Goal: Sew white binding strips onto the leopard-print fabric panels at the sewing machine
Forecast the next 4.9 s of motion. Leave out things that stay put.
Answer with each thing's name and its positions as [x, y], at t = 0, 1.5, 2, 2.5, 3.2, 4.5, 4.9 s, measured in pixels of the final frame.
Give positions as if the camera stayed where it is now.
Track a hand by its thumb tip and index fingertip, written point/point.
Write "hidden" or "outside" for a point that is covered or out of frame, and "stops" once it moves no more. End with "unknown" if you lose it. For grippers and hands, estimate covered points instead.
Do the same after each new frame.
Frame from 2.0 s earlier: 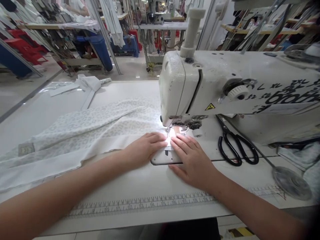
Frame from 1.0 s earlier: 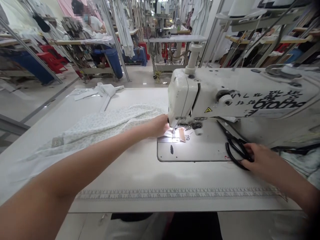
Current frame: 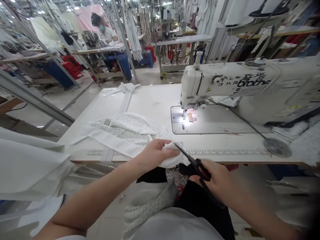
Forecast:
black scissors: [199, 171] [221, 179] [215, 161] [226, 176] [223, 182] [243, 128] [243, 128]
leopard-print panel with white binding: [127, 135] [139, 139] [140, 142] [139, 142] [141, 143] [158, 176] [169, 190]
left hand: [183, 151]/[179, 155] [173, 162]/[177, 149] [174, 176]/[176, 172] [178, 168]/[186, 170] [175, 175]/[180, 172] outside/[228, 234] [169, 167]/[174, 160]
right hand: [191, 174]/[205, 176] [206, 180]/[212, 178] [200, 166]/[207, 166] [209, 178]/[211, 175] [209, 179]/[216, 187] outside/[204, 202] [178, 184]/[183, 188]

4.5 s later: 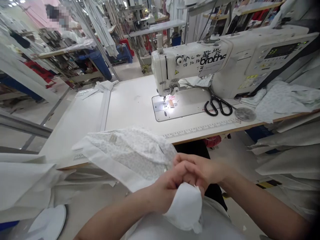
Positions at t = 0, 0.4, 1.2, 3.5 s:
leopard-print panel with white binding: [138, 159] [151, 168] [116, 179] hidden
leopard-print fabric panel: [147, 187] [147, 187] [149, 194] hidden
left hand: [200, 193]/[198, 186] [149, 150]/[153, 142] [97, 171]/[98, 167] unknown
right hand: [194, 197]/[182, 170] [158, 161]/[162, 163] [168, 166]/[167, 169] [218, 98]/[215, 99]

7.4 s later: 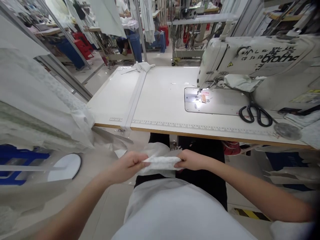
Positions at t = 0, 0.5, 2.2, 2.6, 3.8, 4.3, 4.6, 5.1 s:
leopard-print fabric panel: [160, 162] [149, 113] [172, 115] stops
white binding strip: hidden hidden hidden hidden [222, 170] [227, 174] [207, 141] [262, 132]
left hand: [151, 161]/[141, 169] [130, 100]/[128, 98] unknown
right hand: [176, 167]/[183, 168] [172, 94]/[171, 84] unknown

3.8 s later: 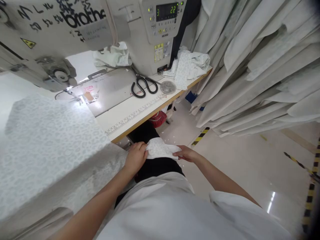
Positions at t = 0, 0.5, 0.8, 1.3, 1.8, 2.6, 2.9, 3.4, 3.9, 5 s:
leopard-print fabric panel: [50, 150] [50, 150] [50, 150] [50, 150] [50, 150] [50, 150] [50, 150] [50, 150] [50, 150] [52, 157]
white binding strip: [161, 149] [164, 149] [133, 138] [109, 138] [95, 145] [98, 145] [100, 144] [101, 143] [100, 142] [102, 138]
left hand: [146, 150]/[148, 146] [149, 156]/[151, 153] [133, 142]/[134, 140] [97, 130]/[109, 124] [66, 118]/[73, 121] [70, 120]/[70, 126] [71, 114]/[75, 118] [72, 111]/[76, 114] [73, 110]/[76, 112] [79, 115]/[83, 108]
right hand: [172, 152]/[171, 150] [177, 148]/[179, 147] [179, 145]/[180, 146] [103, 149]/[94, 134] [115, 167]/[116, 171] [121, 171]/[127, 175] [120, 171]/[126, 174] [119, 170]/[128, 172] [119, 170]/[128, 173] [119, 160]/[122, 165]

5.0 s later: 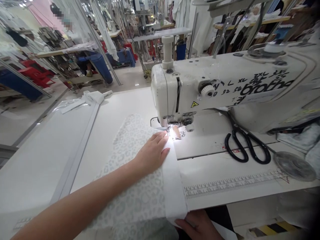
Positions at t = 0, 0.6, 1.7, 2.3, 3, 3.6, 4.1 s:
leopard-print fabric panel: [138, 187] [136, 187] [130, 176] [128, 153] [128, 164] [126, 169] [124, 172]
white binding strip: [173, 180] [172, 181] [173, 180] [170, 166] [169, 162] [169, 171] [167, 171]
left hand: [168, 149]/[171, 140] [166, 142]/[168, 134] [173, 194]/[175, 173] [167, 152]/[167, 137] [163, 222]/[183, 207] [152, 225]/[176, 210] [139, 204]/[150, 191]
right hand: [178, 220]/[176, 228] [182, 227]/[179, 238] outside [178, 176]/[174, 186] [192, 235]/[188, 219] [183, 231]/[184, 220] [180, 233]/[175, 229]

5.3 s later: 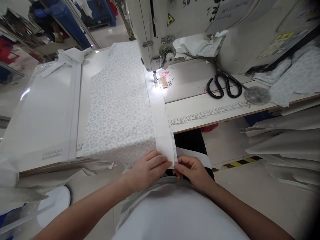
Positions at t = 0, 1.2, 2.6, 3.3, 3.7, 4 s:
leopard-print fabric panel: [122, 110] [117, 100] [111, 66] [105, 62] [108, 100] [110, 113]
white binding strip: [161, 123] [158, 114] [140, 62] [140, 62] [96, 65] [113, 96]
left hand: [166, 167]/[173, 164] [153, 122]/[155, 110] [144, 91]/[151, 86] [138, 80]/[141, 76] [117, 104]/[102, 114] [136, 104]/[131, 111]
right hand: [173, 165]/[174, 171] [173, 146]/[167, 150] [159, 91]/[156, 90] [161, 90]/[157, 88] [164, 92]/[160, 81] [159, 103]/[156, 93]

